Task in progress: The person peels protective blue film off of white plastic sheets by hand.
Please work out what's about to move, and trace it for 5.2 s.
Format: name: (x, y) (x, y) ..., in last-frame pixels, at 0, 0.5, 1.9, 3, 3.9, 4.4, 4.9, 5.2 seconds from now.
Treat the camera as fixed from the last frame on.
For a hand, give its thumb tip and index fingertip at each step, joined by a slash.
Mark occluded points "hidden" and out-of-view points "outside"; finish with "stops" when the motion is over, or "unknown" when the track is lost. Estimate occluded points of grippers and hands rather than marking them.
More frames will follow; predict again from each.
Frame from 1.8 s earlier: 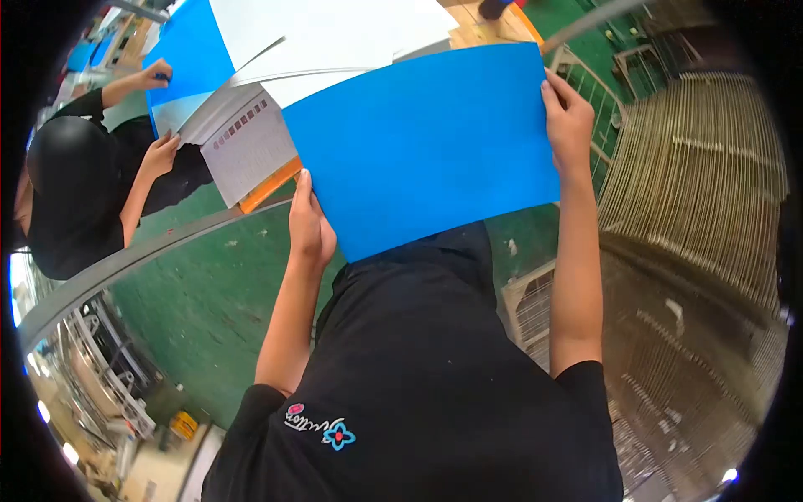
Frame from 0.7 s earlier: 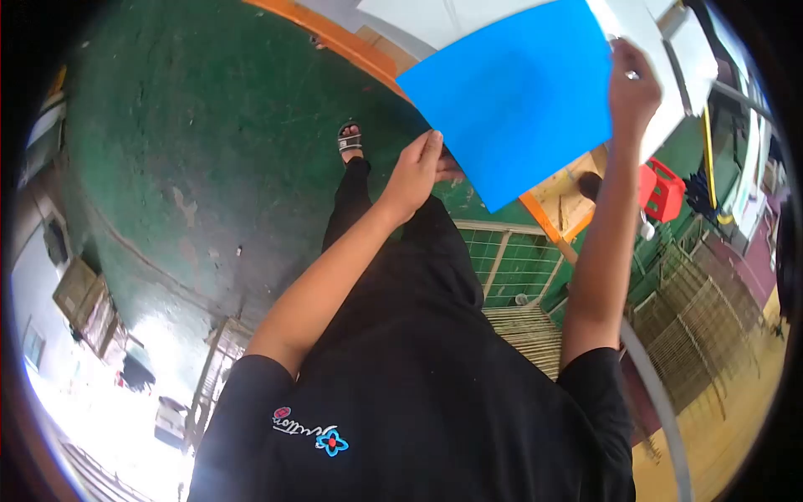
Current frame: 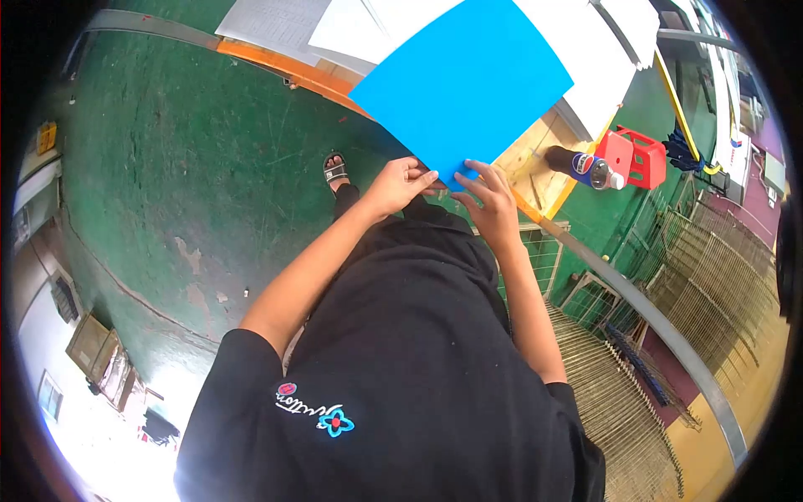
stack of blue film-covered sheets: (462, 90) (471, 83) (469, 80) (590, 44) stops
white plastic sheet with peelable coating: (462, 90) (465, 83) (466, 81) (488, 76) (478, 84) (503, 82) (486, 64) (488, 54)
translucent blue film: (462, 90) (465, 83) (466, 81) (488, 76) (478, 84) (503, 82) (486, 64) (488, 54)
left hand: (437, 173)/(440, 171) (440, 179)/(441, 173) (438, 179)/(439, 174) (359, 80)/(374, 89) (361, 82)/(377, 96) (356, 43)/(378, 71) (354, 47)/(388, 53) (357, 46)/(394, 49)
right hand: (460, 197)/(461, 177) (468, 191)/(463, 181) (468, 203)/(466, 195) (420, 126)/(423, 115) (377, 130)/(384, 112) (401, 109)/(411, 90) (394, 99)/(400, 87) (397, 92)/(403, 83)

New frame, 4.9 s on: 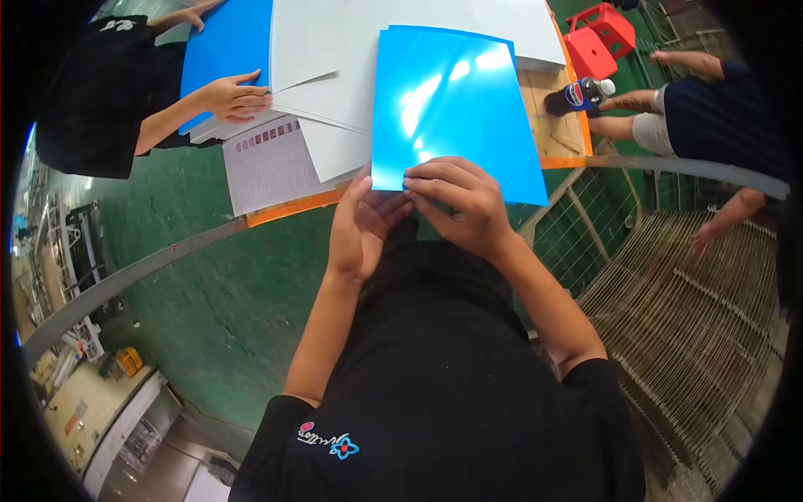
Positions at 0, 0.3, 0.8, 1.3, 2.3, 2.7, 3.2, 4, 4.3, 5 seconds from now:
white plastic sheet with peelable coating: (452, 115) (449, 110) (448, 105) (456, 106) (441, 94) (423, 100) (393, 126) (325, 231) (284, 266) (399, 2)
translucent blue film: (452, 115) (446, 108) (444, 101) (454, 99) (440, 84) (421, 86) (422, 85) (509, 127) (565, 174) (567, 255)
left hand: (362, 179)/(385, 160) (364, 177)/(386, 153) (368, 180)/(389, 155) (382, 182)/(394, 150) (397, 174)/(380, 131) (359, 174)/(361, 146) (314, 167)/(344, 133) (183, 319)/(199, 282) (183, 337)/(194, 303) outside
right hand: (420, 193)/(417, 184) (418, 189)/(417, 182) (419, 184)/(416, 176) (439, 178)/(440, 165) (427, 173)/(431, 159) (406, 138)/(407, 132) (452, 58)/(443, 65) (611, 58)/(601, 53) (666, 114)/(658, 107) (604, 276)/(599, 278)

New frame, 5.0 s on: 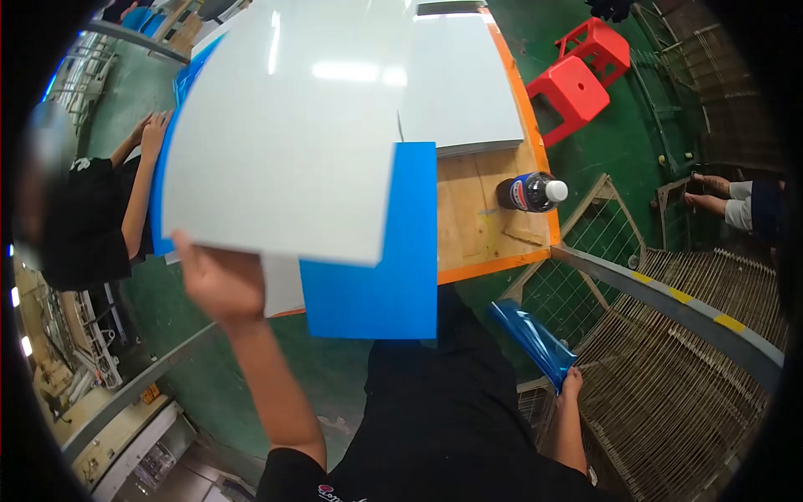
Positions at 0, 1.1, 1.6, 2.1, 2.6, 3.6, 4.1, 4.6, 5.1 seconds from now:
white plastic sheet with peelable coating: (295, 125) (463, 67) (455, 73) (455, 79) (458, 81) (455, 91) stops
translucent blue film: (533, 341) (536, 348) (534, 335) (525, 328) (521, 328) (539, 325) (503, 320) (466, 323) (478, 340)
Pepsi bottle: (529, 192) (529, 192) (529, 192) (529, 192) (529, 192) (586, 267) (225, 418) (257, 379) (300, 312)
left hand: (183, 237)/(199, 198) (429, 111)/(431, 94) (439, 109)/(443, 105) (448, 125)/(440, 142) (453, 137)/(445, 145) (596, 329)/(591, 284) (210, 427)/(197, 413) (235, 395)/(230, 389) (290, 318)/(287, 318)
right hand: (571, 364)/(566, 365) (572, 367)/(567, 365) (568, 356)/(562, 354) (558, 346)/(553, 346) (553, 347)/(548, 345) (551, 332)/(546, 329) (524, 327)/(524, 327) (500, 329)/(502, 329) (495, 342)/(503, 342)

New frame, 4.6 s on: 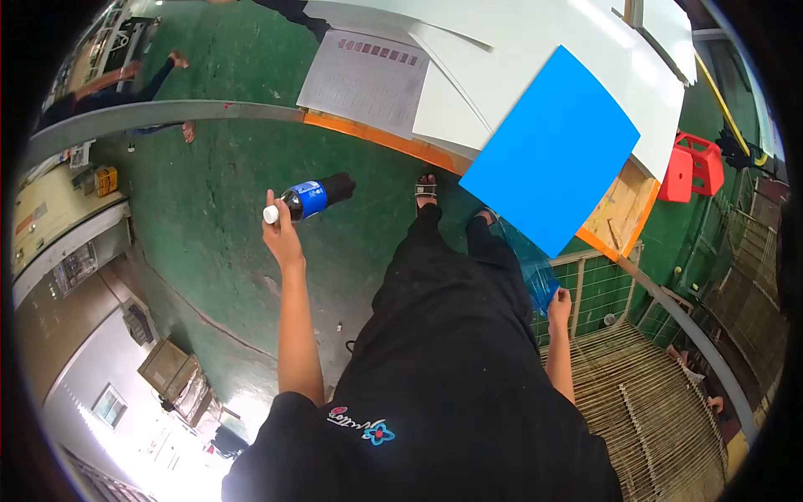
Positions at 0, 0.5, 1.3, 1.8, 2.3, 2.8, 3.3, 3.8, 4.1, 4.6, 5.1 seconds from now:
translucent blue film: (529, 266) (538, 286) (514, 267) (505, 256) (632, 253) (650, 215) (617, 201) (600, 196) (620, 218) (668, 237) (617, 212)
Pepsi bottle: (309, 198) (365, 161) (372, 113) hidden hidden hidden hidden hidden hidden hidden hidden
left hand: (283, 201)/(272, 193) (361, 159)/(352, 158) (375, 116)/(364, 112) (432, 198)/(433, 185) (580, 289)/(581, 266) (638, 221)/(631, 189) (605, 191)/(592, 181) (582, 189)/(571, 178) (615, 214)/(607, 205) (662, 232)/(659, 223) (599, 194)/(596, 185)
right hand: (556, 289)/(554, 290) (558, 295)/(561, 299) (536, 273)/(538, 277) (542, 270)/(544, 269) (676, 222)/(676, 222) (673, 168)/(675, 162) (628, 244)/(632, 239) (619, 244)/(627, 243) (617, 252)/(616, 252) (643, 265)/(643, 261) (619, 263)/(612, 255)

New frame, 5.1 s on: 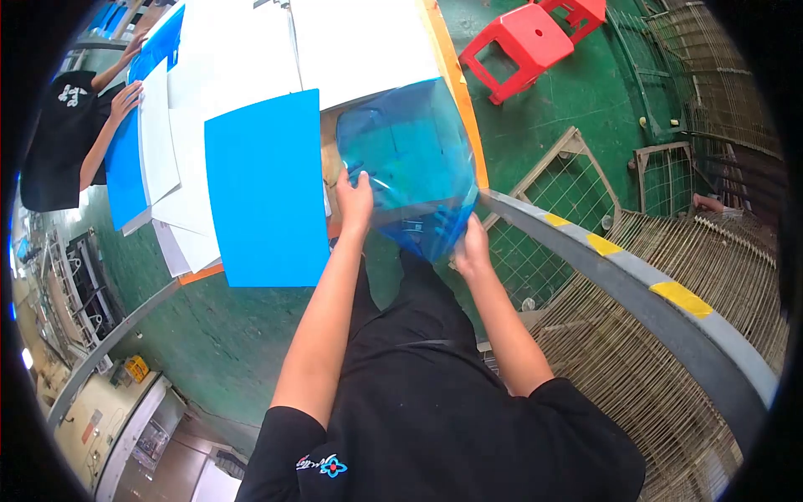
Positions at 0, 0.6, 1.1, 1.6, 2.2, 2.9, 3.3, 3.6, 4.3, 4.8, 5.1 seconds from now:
translucent blue film: (408, 163) (396, 165) (393, 152) (389, 159) stops
yellow utility knife: hidden (475, 225) (468, 253) (405, 102) (469, 14) hidden hidden hidden hidden hidden hidden
blue film-covered plastic sheet: (266, 188) (266, 188) (266, 188) (266, 188) (266, 188) (266, 188) (267, 199) (258, 203) (248, 202) stops
left hand: (364, 172)/(360, 164) (355, 163)/(330, 151) (385, 183)/(374, 155) (389, 182)/(373, 155) (367, 300)/(369, 289) (254, 322)/(262, 319) (226, 279)/(239, 273) (226, 283)/(236, 279) stops
right hand: (468, 208)/(454, 205) (478, 237)/(470, 242) (472, 266)/(468, 271) (409, 119)/(407, 126) (463, 23)/(463, 25) (354, 165)/(354, 167) (251, 291)/(249, 285) (234, 291)/(229, 285) (231, 288)/(228, 286) (229, 284)/(226, 279) (227, 288)/(219, 281)

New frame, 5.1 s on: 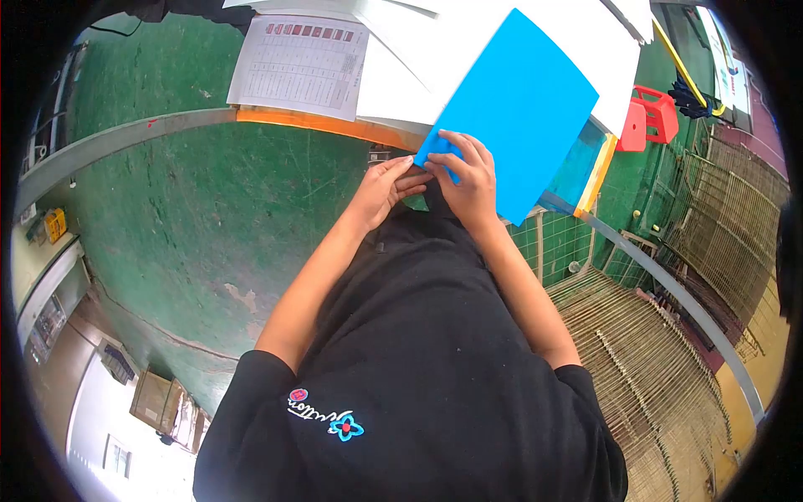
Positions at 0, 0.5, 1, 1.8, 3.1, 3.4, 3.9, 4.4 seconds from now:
blue film-covered plastic sheet: (512, 113) (512, 113) (529, 115) (552, 108) (573, 127) (573, 128) (574, 127) (552, 96)
left hand: (407, 159)/(423, 160) (407, 159)/(419, 158) (445, 163)/(444, 139) (485, 158)/(485, 123) (455, 129)/(449, 101) (463, 133)/(453, 102) (470, 143)/(464, 112) (480, 145)/(475, 114)
right hand: (436, 166)/(440, 154) (435, 174)/(434, 160) (464, 167)/(464, 152) (516, 168)/(521, 160) (535, 158)/(549, 163) (532, 158)/(546, 162) (529, 160)/(541, 162) (523, 148)/(531, 137)

